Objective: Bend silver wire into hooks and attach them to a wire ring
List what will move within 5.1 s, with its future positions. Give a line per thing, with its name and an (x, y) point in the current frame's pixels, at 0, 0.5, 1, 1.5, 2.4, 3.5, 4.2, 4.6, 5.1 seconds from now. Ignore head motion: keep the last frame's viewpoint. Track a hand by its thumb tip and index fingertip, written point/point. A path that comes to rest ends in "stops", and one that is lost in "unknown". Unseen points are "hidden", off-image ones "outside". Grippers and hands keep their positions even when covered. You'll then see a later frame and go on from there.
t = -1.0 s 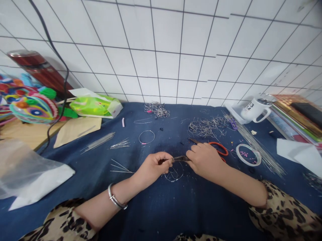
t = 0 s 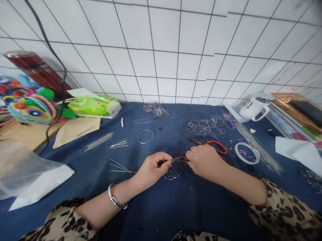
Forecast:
silver wire ring: (172, 170) (172, 170) (173, 169) (170, 169) (172, 169) (172, 170) (171, 170) (171, 164) (168, 161)
left hand: (168, 164)/(172, 165) (171, 161)/(172, 165) (170, 160)/(174, 161) (170, 161)/(174, 162) (170, 162)/(172, 164) (170, 164)/(172, 166) (170, 164)/(171, 166) (168, 155)/(170, 157) (165, 151)/(167, 152)
right hand: (187, 160)/(192, 159) (186, 160)/(191, 159) (183, 159)/(186, 161) (184, 159)/(184, 159) (190, 159)/(192, 159) (191, 159)/(193, 161) (191, 159)/(192, 161) (183, 159)/(189, 160) (179, 162)/(182, 164)

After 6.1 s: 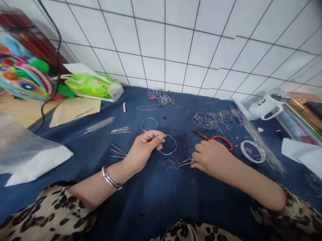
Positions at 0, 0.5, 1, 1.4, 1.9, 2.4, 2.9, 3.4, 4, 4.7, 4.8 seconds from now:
needle-nose pliers: (190, 161) (192, 160) (179, 167) (178, 166) (177, 171) (188, 141) (185, 145) stops
silver wire ring: (168, 145) (166, 145) (164, 146) (163, 147) (163, 147) (167, 150) (168, 156) (170, 155) stops
small silver wire hook: (175, 161) (175, 161) (175, 161) (175, 161) (168, 168) (176, 135) (174, 144) (173, 145) (173, 145) hidden hidden
left hand: (163, 136)/(166, 136) (163, 137)/(166, 137) (161, 138)/(164, 138) (160, 138)/(164, 138) (160, 138)/(164, 139) (165, 140)/(168, 141) (169, 148)/(172, 149) (170, 147)/(172, 148) (169, 145)/(171, 146) (169, 144)/(170, 141) (169, 144)/(170, 142)
right hand: (193, 164)/(199, 161) (194, 166)/(207, 168) (177, 172)/(191, 179) (175, 171)/(189, 177) (176, 176)/(192, 177) (186, 145)/(194, 150) (186, 150)/(191, 150) (188, 148)/(194, 147) stops

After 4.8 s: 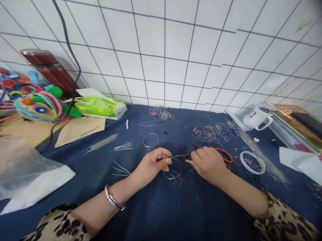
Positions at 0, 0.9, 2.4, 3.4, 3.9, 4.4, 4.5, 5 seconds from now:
needle-nose pliers: (185, 157) (185, 158) (185, 159) (186, 169) (181, 170) stops
silver wire ring: (171, 168) (168, 170) (170, 167) (167, 163) stops
left hand: (171, 159)/(171, 156) (169, 158)/(173, 156) (170, 156)/(173, 155) (166, 154)/(168, 153) stops
right hand: (190, 161)/(196, 159) (191, 161)/(196, 160) (190, 162)/(196, 162) (191, 172)/(196, 168) (186, 171)/(191, 169) (186, 172)/(192, 172) stops

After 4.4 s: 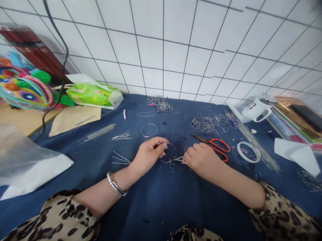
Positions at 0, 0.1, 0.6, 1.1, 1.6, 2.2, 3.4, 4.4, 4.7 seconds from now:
needle-nose pliers: (181, 159) (182, 159) (181, 159) (181, 161) (182, 159) (185, 159) (182, 163) (198, 135) (194, 137)
silver wire ring: (168, 153) (167, 153) (168, 153) (168, 154) (168, 154) (167, 154) (168, 154) (188, 142) (181, 144)
small silver wire hook: (173, 158) (173, 158) (173, 158) (173, 158) hidden hidden (173, 161) (189, 131) (185, 133)
left hand: (167, 145)/(169, 143) (167, 145)/(169, 143) (167, 145)/(169, 143) (168, 145)/(170, 143) (169, 146)/(170, 144) (168, 146)/(170, 144) (168, 146)/(170, 144) (187, 131)/(187, 130) (182, 134)/(181, 135)
right hand: (185, 160)/(191, 160) (186, 162)/(192, 160) (185, 162)/(191, 161) (186, 159)/(190, 162) (184, 164)/(191, 160) (186, 164)/(193, 161) (186, 167)/(192, 165) (201, 137)/(200, 148) (195, 139)/(195, 148)

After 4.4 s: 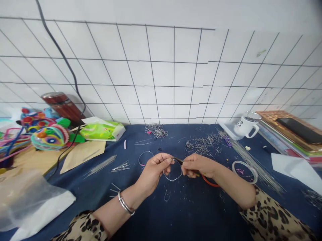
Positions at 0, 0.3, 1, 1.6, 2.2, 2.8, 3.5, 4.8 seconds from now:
silver wire ring: (173, 170) (169, 172) (167, 168) (167, 168) (169, 171) (169, 176) stops
left hand: (171, 160)/(173, 159) (169, 162)/(169, 163) (167, 162)/(166, 163) (167, 162)/(167, 164) (168, 161)/(170, 164) (168, 161)/(171, 166) (168, 162)/(170, 166) (170, 167)/(171, 171)
right hand: (183, 165)/(185, 175) (180, 166)/(182, 175) (176, 166)/(184, 169) (177, 166)/(184, 170) (179, 164)/(186, 166) (180, 165)/(187, 164) (180, 168)/(185, 164) (181, 169)/(186, 165)

